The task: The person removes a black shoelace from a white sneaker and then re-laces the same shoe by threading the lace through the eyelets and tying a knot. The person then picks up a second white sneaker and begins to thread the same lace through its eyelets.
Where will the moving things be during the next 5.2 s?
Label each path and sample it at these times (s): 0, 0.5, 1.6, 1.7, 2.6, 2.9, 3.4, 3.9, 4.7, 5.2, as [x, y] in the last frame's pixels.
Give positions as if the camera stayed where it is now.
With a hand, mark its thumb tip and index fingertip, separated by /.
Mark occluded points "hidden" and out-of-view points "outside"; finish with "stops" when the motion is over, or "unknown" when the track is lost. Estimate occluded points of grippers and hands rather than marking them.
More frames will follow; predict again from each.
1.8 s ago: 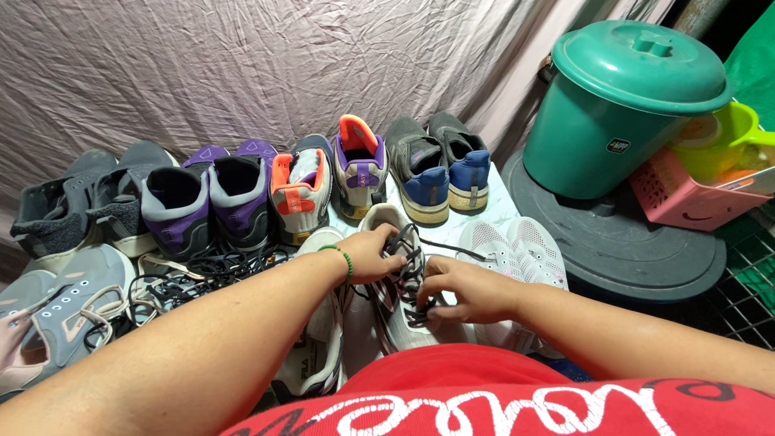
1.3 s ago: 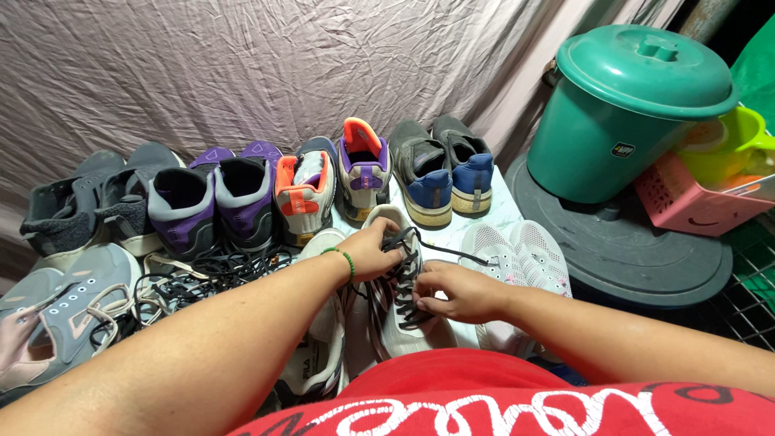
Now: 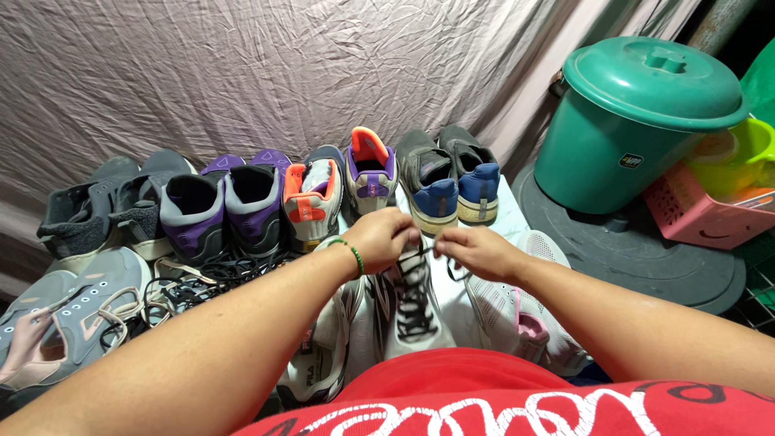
left hand: [414, 234]/[412, 237] [414, 229]/[411, 231] [392, 263]/[408, 252] [395, 262]/[406, 249] [400, 238]/[402, 236] [399, 246]/[399, 239] [396, 256]/[399, 247] [403, 260]/[396, 247] [404, 234]/[407, 244] [415, 262]/[410, 251]
right hand: [438, 248]/[435, 255] [443, 260]/[416, 241] [420, 274]/[420, 268] [422, 266]/[423, 264] [433, 241]/[430, 239] [419, 253]/[420, 247] [430, 240]/[438, 240] [439, 271]/[421, 246] [424, 277]/[414, 254] [429, 275]/[427, 258]

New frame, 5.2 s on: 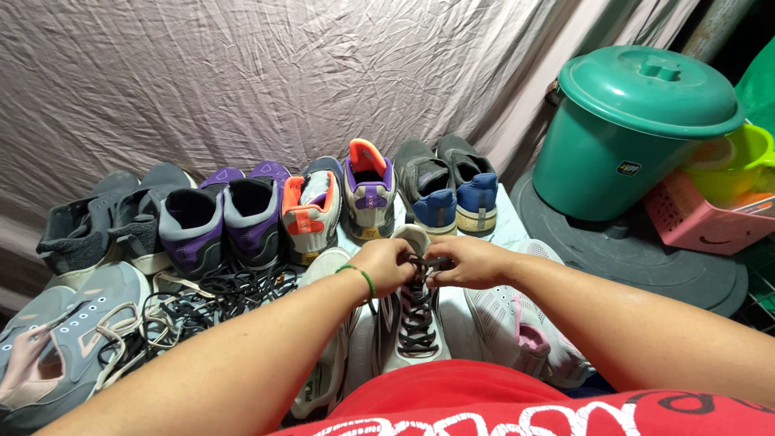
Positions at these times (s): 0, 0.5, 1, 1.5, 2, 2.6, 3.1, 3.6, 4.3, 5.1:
left hand: [415, 272]/[410, 261] [402, 247]/[405, 255] [403, 251]/[411, 254] [402, 242]/[405, 246] [405, 266]/[412, 254] [409, 261]/[410, 249] [406, 264]/[409, 238] [407, 263]/[401, 247] [407, 261]/[407, 256] [416, 260]/[412, 247]
right hand: [429, 285]/[427, 268] [430, 254]/[424, 259] [455, 264]/[451, 259] [511, 251]/[508, 255] [447, 252]/[437, 240] [449, 247]/[455, 216] [421, 270]/[419, 267] [423, 267]/[424, 270] [484, 200]/[478, 205] [426, 270]/[422, 263]

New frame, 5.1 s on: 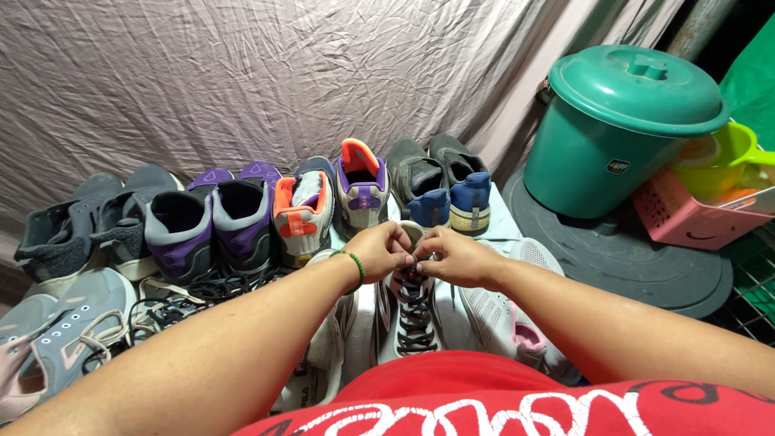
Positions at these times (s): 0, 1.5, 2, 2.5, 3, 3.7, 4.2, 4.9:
left hand: [410, 261]/[406, 248] [433, 190]/[440, 197] [402, 179]/[410, 171] [399, 200]/[401, 196] [409, 211]/[420, 220] [413, 267]/[419, 252] [426, 256]/[409, 248] [412, 259]/[400, 262]
right hand: [421, 270]/[416, 263] [427, 232]/[423, 219] [485, 240]/[473, 230] [449, 215]/[433, 224] [432, 204]/[425, 207] [428, 296]/[433, 282] [423, 293]/[437, 290] [434, 284]/[424, 279]

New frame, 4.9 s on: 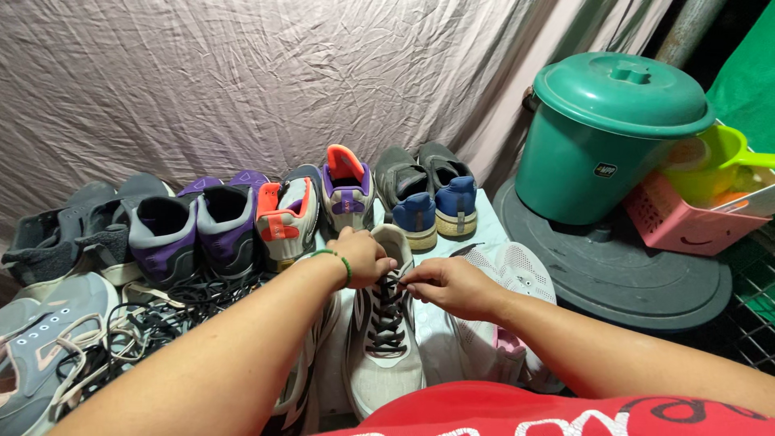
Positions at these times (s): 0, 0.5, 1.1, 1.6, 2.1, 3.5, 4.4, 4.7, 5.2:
left hand: [394, 267]/[384, 270] [397, 263]/[387, 274] [394, 255]/[392, 253] [392, 261]/[390, 265] [390, 258]/[391, 268] [354, 282]/[353, 274] [392, 245]/[401, 249] [404, 259]/[399, 249] [404, 270]/[404, 244]
right hand: [414, 291]/[405, 287] [411, 265]/[405, 266] [400, 249]/[394, 255] [403, 253]/[396, 250] [405, 258]/[404, 263] [433, 287]/[433, 281] [410, 239]/[398, 237] [407, 236]/[399, 239] [398, 245]/[394, 254]

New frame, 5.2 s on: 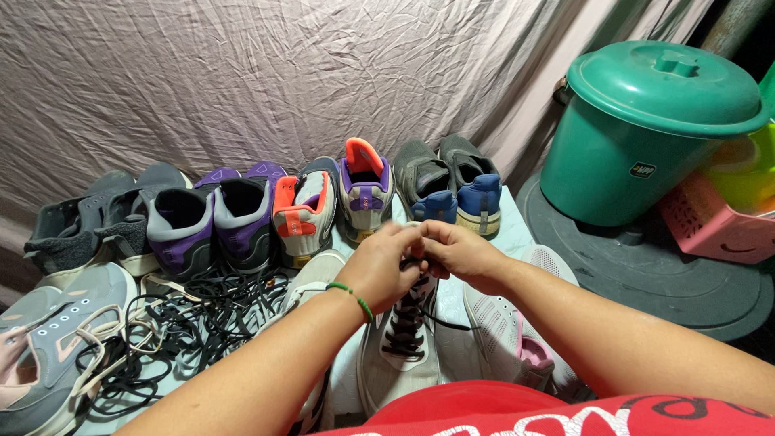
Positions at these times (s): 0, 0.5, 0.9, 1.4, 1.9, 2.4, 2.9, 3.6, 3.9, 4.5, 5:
black shoelace: [406, 310] [404, 305] [404, 304] [403, 296] [405, 296] [405, 294] [403, 297] [406, 303] stops
left hand: [421, 268]/[423, 241] [411, 255]/[407, 256] [406, 254]/[407, 260] [375, 262]/[368, 265] [363, 260]/[353, 259] [382, 237]/[380, 240] [377, 256]/[372, 259] [399, 262]/[400, 263] [417, 257]/[419, 244] [391, 261]/[397, 257] [381, 271]/[397, 253]
right hand: [416, 241]/[411, 250] [426, 264]/[409, 238] [427, 265]/[424, 264] [462, 274]/[463, 275] [471, 289]/[477, 292] [472, 249]/[466, 252] [468, 277]/[467, 281] [437, 272]/[414, 256] [425, 261]/[421, 263] [417, 272]/[407, 266] [444, 266]/[414, 232]

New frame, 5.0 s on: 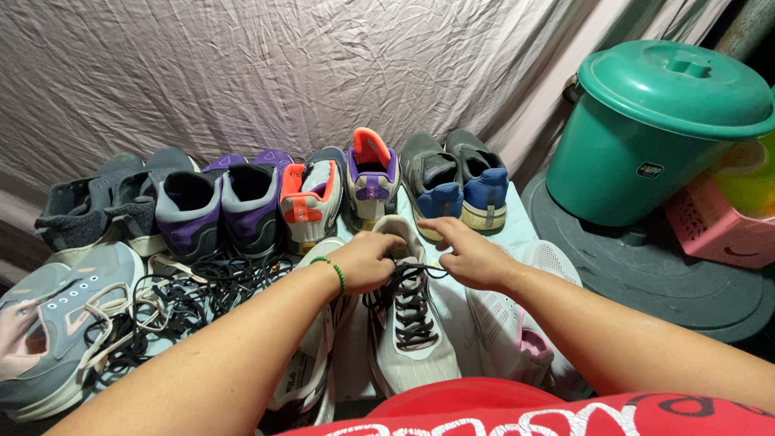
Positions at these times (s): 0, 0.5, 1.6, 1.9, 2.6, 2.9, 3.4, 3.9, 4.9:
white sneaker with black side markings: [411, 316] [410, 313] [405, 311] [408, 300] [430, 314] [412, 321] [299, 334] [307, 335] [307, 335]
black shoelace: [409, 294] [409, 294] [409, 294] [410, 283] [429, 299] [410, 307] [296, 321] [307, 319] [307, 319]
pair of white and pink mesh sneakers: [526, 317] [526, 317] [526, 317] [526, 317] [522, 308] [491, 303] [283, 290] [46, 300] [44, 287]
left hand: [385, 261]/[401, 243] [380, 258]/[393, 252] [401, 258]/[396, 261] [408, 252]/[411, 248] [439, 271]/[425, 261] [416, 269]/[402, 267] [301, 277]/[300, 267] [188, 252]/[212, 250] [100, 242]/[58, 232]
right hand: [448, 258]/[419, 223] [452, 266]/[421, 239] [428, 291]/[423, 244] [431, 291]/[430, 244] [524, 334]/[552, 288] [504, 307]/[502, 274] [360, 275]/[349, 237] [253, 246]/[245, 196] [149, 254]/[142, 223]

